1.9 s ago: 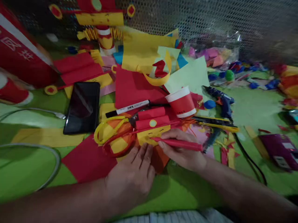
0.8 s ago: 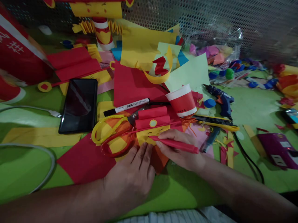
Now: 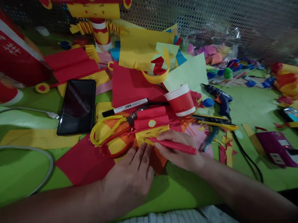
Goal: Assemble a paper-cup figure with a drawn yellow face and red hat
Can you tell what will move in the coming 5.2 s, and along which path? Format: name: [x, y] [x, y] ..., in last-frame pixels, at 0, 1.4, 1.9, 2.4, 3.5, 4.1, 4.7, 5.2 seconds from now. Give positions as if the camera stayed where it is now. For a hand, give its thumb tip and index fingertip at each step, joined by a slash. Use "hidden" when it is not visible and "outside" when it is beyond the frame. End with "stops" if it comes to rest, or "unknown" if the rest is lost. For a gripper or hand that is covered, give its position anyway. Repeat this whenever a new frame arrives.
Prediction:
red marker pen: [174, 146] [173, 147] [174, 147] [173, 146] [172, 146] [174, 146] [215, 133] [204, 140]
left hand: [150, 171]/[147, 164] [149, 172]/[147, 165] [150, 171]/[147, 165] [149, 172]/[147, 165] [148, 172]/[147, 165] [148, 171]/[146, 165] [156, 179]/[152, 169] [175, 167]/[169, 158]
right hand: [157, 143]/[157, 143] [156, 144]/[157, 145] [157, 143]/[158, 144] [157, 143]/[158, 144] [156, 144]/[157, 144] [156, 143]/[158, 144] [189, 132]/[191, 130] [180, 137]/[183, 134]

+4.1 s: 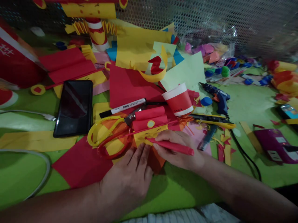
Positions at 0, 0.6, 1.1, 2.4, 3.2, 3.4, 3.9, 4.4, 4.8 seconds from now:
red marker pen: [172, 146] [212, 132] [202, 139] [189, 137] stops
left hand: [147, 172]/[145, 166] [155, 180]/[151, 169] [173, 166]/[168, 157] [168, 162]/[162, 156] stops
right hand: [155, 143]/[157, 144] [186, 131]/[189, 130] [178, 137]/[181, 134] [171, 134]/[172, 134] stops

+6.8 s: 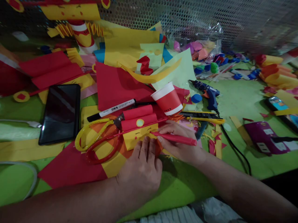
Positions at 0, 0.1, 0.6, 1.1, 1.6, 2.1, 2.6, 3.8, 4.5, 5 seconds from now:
red marker pen: [176, 138] [176, 137] [177, 138] [177, 138] [182, 140] [188, 140] [191, 152] [170, 148] stops
left hand: [156, 164]/[152, 158] [157, 163]/[153, 158] [157, 164]/[153, 158] [157, 163]/[153, 157] [158, 163]/[155, 157] [160, 167]/[154, 160] [149, 167]/[146, 161] [147, 171]/[144, 165] stops
right hand: [159, 136]/[160, 137] [159, 135]/[161, 136] [159, 135]/[160, 136] [159, 135]/[160, 136] [162, 137]/[164, 137] [169, 139]/[172, 137] [164, 148]/[169, 149] [152, 146]/[156, 145] stops

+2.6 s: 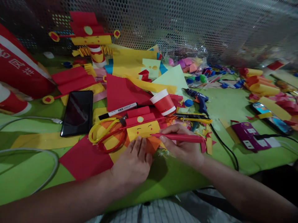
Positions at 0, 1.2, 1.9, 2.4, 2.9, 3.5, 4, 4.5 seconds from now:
red marker pen: [179, 138] [165, 138] stops
right hand: [160, 136]/[163, 137] [151, 137]/[154, 136] [152, 137]/[154, 137] [151, 138]/[153, 137] [153, 136]/[154, 136] [153, 136]/[155, 136] [152, 137]/[154, 137] [150, 137]/[152, 137]

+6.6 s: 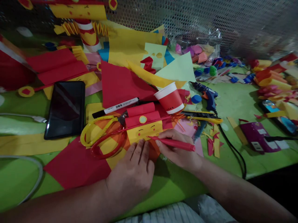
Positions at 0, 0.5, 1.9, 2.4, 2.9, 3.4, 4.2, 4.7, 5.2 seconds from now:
red marker pen: [174, 143] [175, 142] [174, 142] [172, 143] [174, 142] [182, 142] [190, 143] [192, 138] [202, 149]
left hand: [151, 165]/[147, 161] [152, 166]/[147, 162] [151, 166]/[147, 162] [151, 165]/[147, 161] [152, 165]/[146, 162] [150, 166]/[147, 161] [157, 174]/[152, 168] [153, 172]/[148, 183] [141, 149]/[147, 126]
right hand: [158, 140]/[160, 141] [159, 139]/[160, 140] [158, 138]/[161, 140] [156, 140]/[159, 141] [158, 139]/[161, 140] [164, 139]/[166, 138] [168, 142]/[170, 138] [172, 135]/[174, 136] [184, 154]/[180, 146]

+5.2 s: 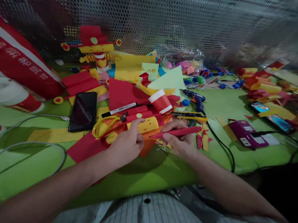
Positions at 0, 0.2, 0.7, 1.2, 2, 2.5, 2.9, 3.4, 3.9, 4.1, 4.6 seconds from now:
red marker pen: [177, 132] [176, 135] [170, 138] [171, 135] [114, 98] hidden hidden hidden hidden hidden hidden
yellow paper face with red hat: [141, 121] [141, 121] [141, 121] [141, 121] [141, 121] [141, 121] [142, 114] [141, 116] [138, 113] [127, 99] [139, 104]
red and white paper cup: [161, 102] [161, 102] [161, 102] [161, 102] [162, 97] [164, 106] [163, 102] [168, 106] [163, 108] [166, 104] [143, 128]
left hand: [137, 139]/[142, 121] [138, 143]/[145, 123] [145, 143]/[144, 126] [150, 145]/[150, 131] [108, 96]/[104, 99] [130, 131]/[116, 143] [139, 129]/[134, 130] [142, 121]/[137, 128] [138, 113]/[134, 119] [126, 103]/[125, 109] [137, 113]/[138, 121]
right hand: [163, 135]/[164, 133] [162, 138]/[164, 136] [153, 145]/[157, 140] [155, 149]/[154, 136] [159, 102]/[165, 96] [172, 105]/[166, 104] [171, 104]/[165, 106] [181, 112]/[162, 105] [174, 114]/[160, 105] [173, 112]/[162, 101] [146, 136]/[144, 116]

